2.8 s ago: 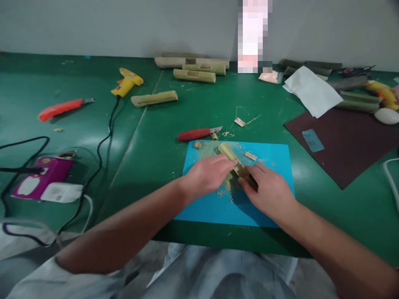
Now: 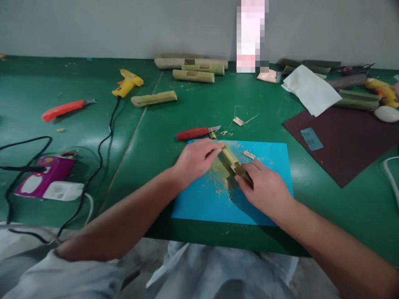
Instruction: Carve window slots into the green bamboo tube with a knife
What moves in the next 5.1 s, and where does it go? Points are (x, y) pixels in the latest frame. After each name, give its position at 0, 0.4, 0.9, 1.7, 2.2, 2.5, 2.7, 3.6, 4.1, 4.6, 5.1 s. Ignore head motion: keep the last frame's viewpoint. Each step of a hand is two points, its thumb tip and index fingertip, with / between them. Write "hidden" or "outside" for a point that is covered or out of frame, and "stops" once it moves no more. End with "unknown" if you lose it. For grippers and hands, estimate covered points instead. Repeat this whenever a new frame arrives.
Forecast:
small dark piece of sandpaper: (213, 150) (216, 152) (214, 149) (217, 154) hidden hidden hidden (213, 146) (217, 154) (214, 150) (223, 167)

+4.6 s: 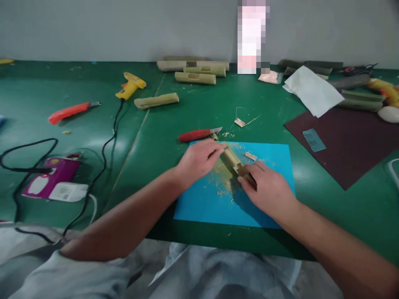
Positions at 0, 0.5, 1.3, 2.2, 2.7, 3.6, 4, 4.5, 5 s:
small dark piece of sandpaper: (216, 151) (225, 168) (224, 170) (216, 155) (210, 151) (210, 147) (216, 151) (226, 170) (220, 158)
left hand: (226, 157)/(231, 156) (229, 161)/(234, 159) (228, 161)/(233, 159) (226, 159)/(231, 158) (217, 150)/(223, 147) (219, 147)/(223, 143) (224, 151)/(226, 148) (229, 159)/(233, 158) (228, 159)/(232, 159)

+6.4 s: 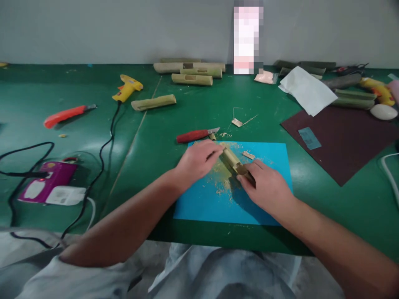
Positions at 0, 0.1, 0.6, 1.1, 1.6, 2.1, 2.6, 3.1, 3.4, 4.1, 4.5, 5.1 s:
small dark piece of sandpaper: (213, 153) (218, 159) (213, 152) (214, 150) (212, 151) (213, 153) (216, 156) (218, 163) (213, 149) (221, 169) (216, 153) (218, 163)
left hand: (225, 158)/(229, 157) (225, 158)/(229, 157) (220, 152)/(226, 150) (223, 153)/(226, 152) (225, 158)/(228, 158) (226, 158)/(229, 158) (228, 159)/(230, 159) (226, 157)/(229, 157) (226, 157)/(229, 157) (228, 160)/(231, 161) (226, 157)/(228, 158) (226, 159)/(228, 159)

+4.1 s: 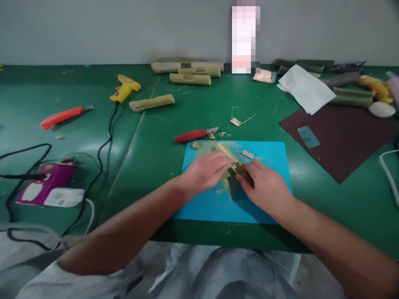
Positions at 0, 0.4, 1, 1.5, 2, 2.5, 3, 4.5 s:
small dark piece of sandpaper: (221, 168) (215, 151) (218, 162) (211, 150) (218, 160) (223, 168) (219, 159) (215, 154)

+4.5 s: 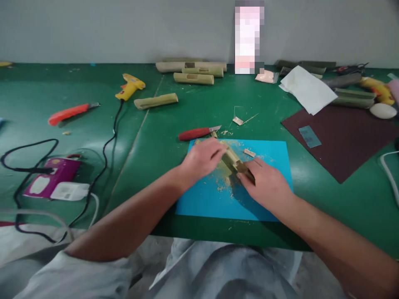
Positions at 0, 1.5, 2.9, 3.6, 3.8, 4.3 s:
small dark piece of sandpaper: (217, 152) (224, 168) hidden hidden (219, 151) (219, 151)

